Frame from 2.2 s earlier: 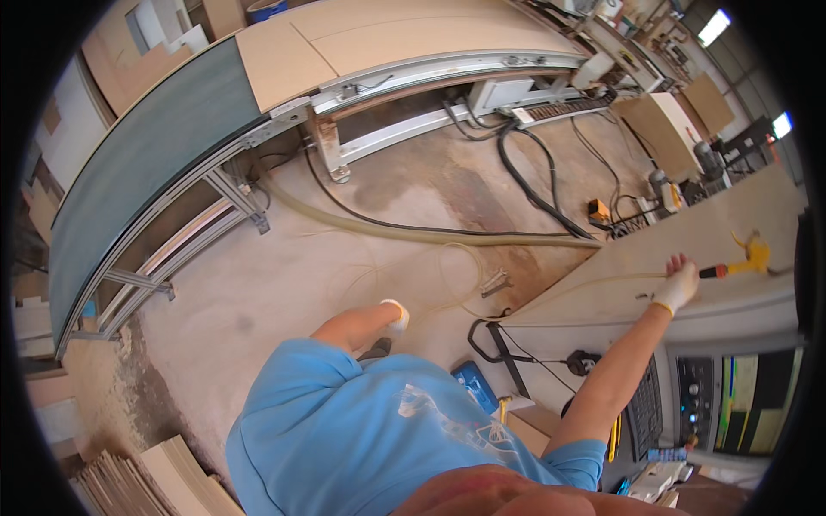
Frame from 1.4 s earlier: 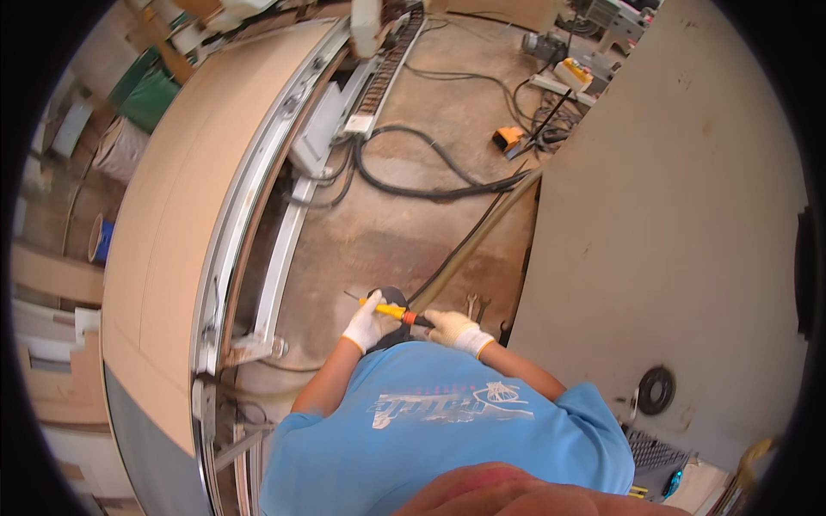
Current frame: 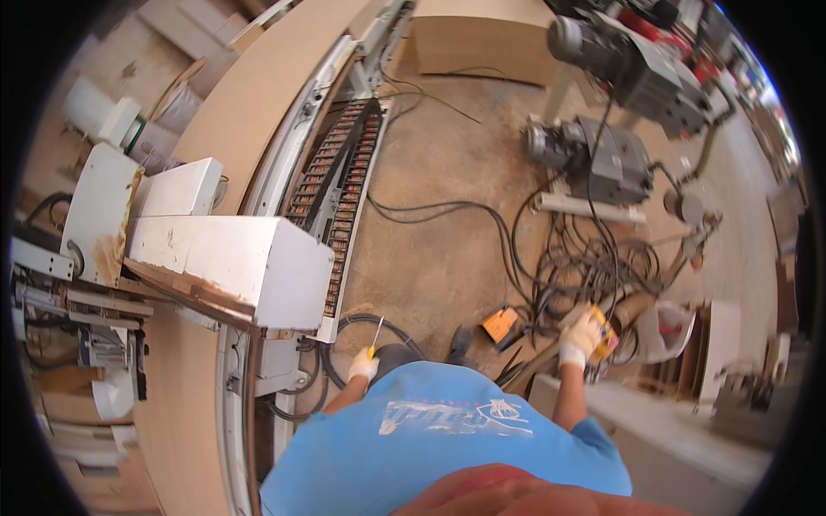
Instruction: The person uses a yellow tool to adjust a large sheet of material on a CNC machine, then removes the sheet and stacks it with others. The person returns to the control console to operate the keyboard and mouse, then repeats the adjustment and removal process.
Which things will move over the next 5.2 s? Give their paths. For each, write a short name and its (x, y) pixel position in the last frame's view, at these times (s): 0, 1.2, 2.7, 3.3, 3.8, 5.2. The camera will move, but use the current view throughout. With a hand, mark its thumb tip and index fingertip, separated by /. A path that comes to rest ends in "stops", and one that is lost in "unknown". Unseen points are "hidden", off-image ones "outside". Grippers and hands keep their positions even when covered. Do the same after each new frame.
yellow air blow gun: (370, 352) (317, 72) (291, 128) (234, 216) (269, 214) (251, 318)
thin translucent air hose: hidden (361, 161) (389, 246) (312, 314) (347, 366) (373, 421)
left hand: (378, 358)/(371, 353) (377, 183)/(377, 196) (412, 357)/(415, 369) (334, 385)/(325, 404) (284, 386)/(276, 404) (288, 397)/(277, 404)
right hand: (570, 324)/(594, 306) (320, 117)/(323, 124) (302, 173)/(304, 178) (268, 275)/(271, 279) (292, 232)/(296, 233) (268, 312)/(272, 312)

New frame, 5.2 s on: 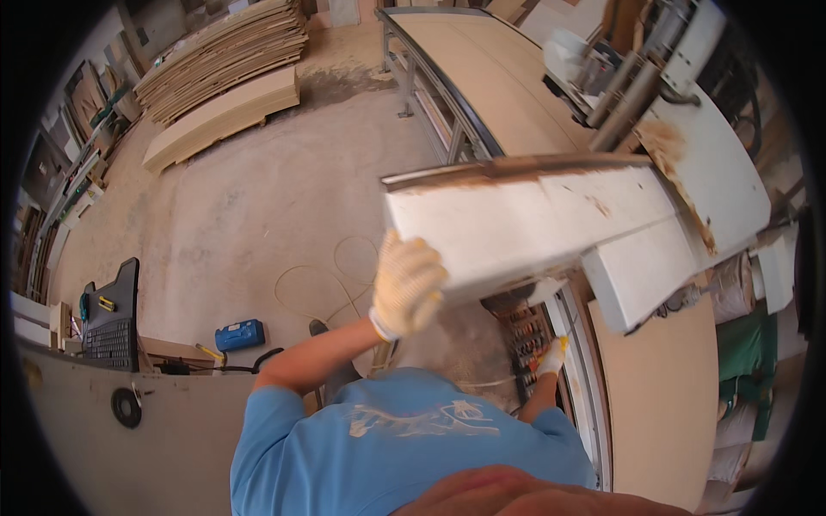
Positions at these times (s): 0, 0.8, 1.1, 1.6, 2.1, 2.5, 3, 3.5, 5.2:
yellow air blow gun: (561, 344) (427, 198) (456, 158) (415, 84) (375, 66) (355, 78) (337, 119) (257, 168) hidden
thin translucent air hose: (355, 303) (296, 198) (348, 158) (324, 127) (330, 96) (314, 106) (286, 163) (268, 187) hidden
left hand: (437, 293)/(443, 274) (277, 172)/(282, 167) (225, 150)/(227, 141) (290, 83)/(289, 76) (368, 72)/(370, 73) (361, 77)/(354, 86) (326, 121)/(336, 120) (252, 160)/(263, 159) (248, 237)/(256, 240)
right hand: (556, 338)/(552, 340) (428, 189)/(418, 193) (460, 148)/(455, 151) (414, 78)/(412, 82) (370, 63)/(374, 70) (346, 80)/(356, 88) (247, 183)/(254, 185) (233, 194)/(236, 193) (161, 236)/(168, 248)

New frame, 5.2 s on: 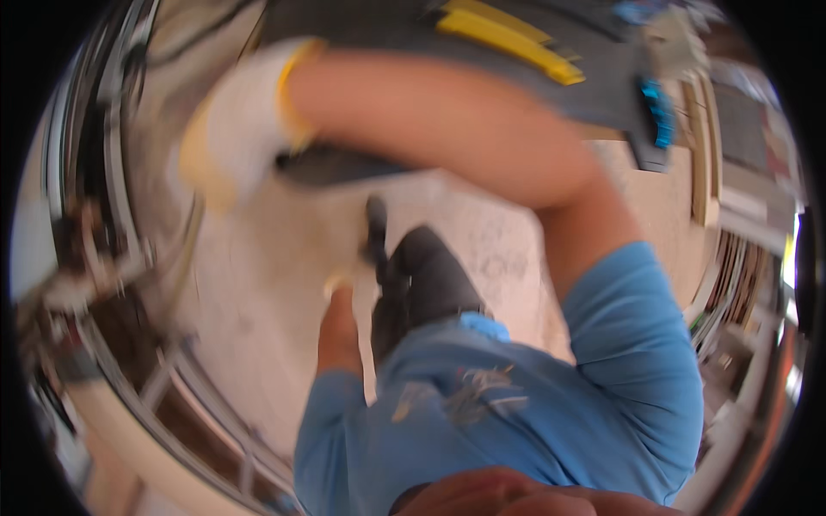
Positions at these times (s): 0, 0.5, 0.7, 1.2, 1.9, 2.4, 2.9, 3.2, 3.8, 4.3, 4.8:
yellow air blow gun: hidden hidden hidden (350, 335) (336, 351) (328, 378) (317, 345) (314, 353) (229, 269) (200, 116) (183, 122)
thin translucent air hose: hidden (344, 393) (331, 368) (271, 312) (249, 318) (249, 347) (241, 327) (255, 291) (335, 318) (360, 269) (339, 223)
black and blue computer mouse: (656, 114) (656, 114) (656, 114) (656, 114) (656, 114) (656, 114) (656, 114) (656, 114) (625, 89) (600, 69) (585, 63)
left hand: (353, 277)/(346, 274) (368, 280)/(361, 278) (373, 287)/(363, 283) (362, 326)/(357, 329) (352, 345)/(348, 349) (344, 377)/(343, 380) (336, 350)/(330, 355) (326, 345)/(322, 348) (242, 255)/(231, 254) (218, 94)/(170, 103) (214, 106)/(168, 114)
right hand: (226, 209)/(222, 186) (236, 204)/(242, 174) (240, 183)/(245, 171) (235, 166)/(243, 161) (289, 199)/(279, 178) (369, 242)/(372, 254) (401, 250)/(397, 256) (471, 255)/(460, 256) (646, 100)/(651, 88) (615, 92)/(632, 68) (614, 98)/(624, 72)

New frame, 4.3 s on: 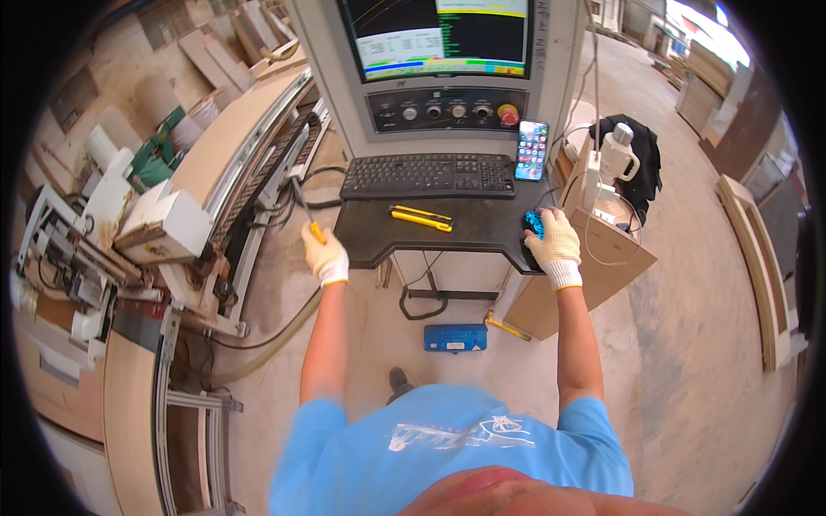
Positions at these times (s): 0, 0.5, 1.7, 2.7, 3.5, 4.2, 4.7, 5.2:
yellow air blow gun: (316, 233) (309, 234) (272, 184) (291, 312) hidden hidden hidden hidden
thin translucent air hose: (361, 346) (362, 321) (329, 340) hidden (336, 366) (336, 366) (336, 366) hidden
black and blue computer mouse: (534, 226) (532, 227) (535, 238) (575, 248) hidden hidden hidden hidden
wide cut MDF panel: (139, 426) (139, 426) (139, 426) (139, 426) (139, 426) (139, 426) (139, 426) (113, 425)
left hand: (325, 228)/(307, 222) (323, 234)/(305, 228) (286, 178)/(275, 176) (304, 313)/(294, 309) (321, 455)/(324, 453) (255, 487)/(258, 488) (201, 496)/(203, 493) (160, 459)/(162, 462)
right hand: (529, 234)/(540, 211) (531, 239)/(534, 217) (536, 242)/(539, 214) (522, 400)/(517, 409) (403, 393)/(407, 393) (272, 397)/(285, 397) (168, 376)/(170, 370) (166, 354)/(168, 344)

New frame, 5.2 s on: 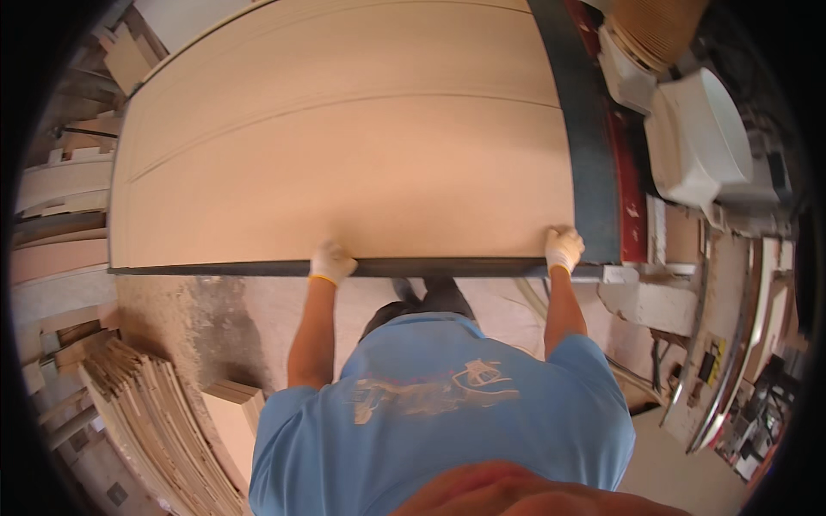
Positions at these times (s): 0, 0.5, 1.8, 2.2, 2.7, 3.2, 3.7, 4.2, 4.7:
wide cut MDF panel: (355, 181) (341, 190) (254, 234) (241, 221) (242, 257) (200, 284) (202, 361) (248, 429) (261, 472)
left hand: (337, 240)/(336, 251) (332, 233)/(344, 244) (269, 296)/(284, 301) (219, 274)/(229, 269) (227, 319)/(235, 312) (227, 326)/(238, 319) (231, 387)/(238, 379) (270, 451)/(277, 444) (284, 484)/(292, 478)
right hand: (556, 231)/(572, 234) (574, 225)/(579, 237) (377, 211)/(386, 188) (303, 167)/(311, 145) (297, 187)/(310, 178) (307, 183)/(334, 180) (222, 279)/(243, 265) (221, 355)/(231, 345) (212, 419)/(215, 409)

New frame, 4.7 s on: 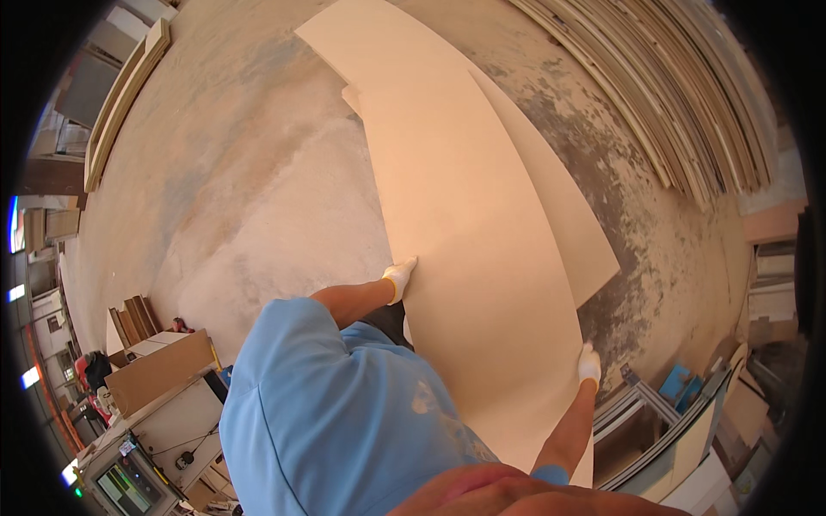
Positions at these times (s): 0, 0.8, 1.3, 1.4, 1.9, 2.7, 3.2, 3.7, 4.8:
wide cut MDF panel: (471, 232) (468, 150) (514, 207) (518, 222) (526, 225) (530, 199) (530, 199) (530, 199) hidden
left hand: (416, 261)/(412, 273) (417, 195)/(403, 204) (435, 252)/(441, 256) (439, 231)/(441, 241) (453, 199)/(448, 209) (437, 307)/(428, 308) (505, 353)/(501, 342) (641, 452)/(644, 446) (658, 469)/(668, 462)
right hand: (589, 345)/(585, 355) (563, 209)/(566, 208) (545, 338)/(550, 345) (545, 340)/(547, 347) (552, 317)/(548, 326) (452, 395)/(449, 395) (458, 439)/(454, 436) (549, 486)/(548, 481) (550, 500)/(548, 499)

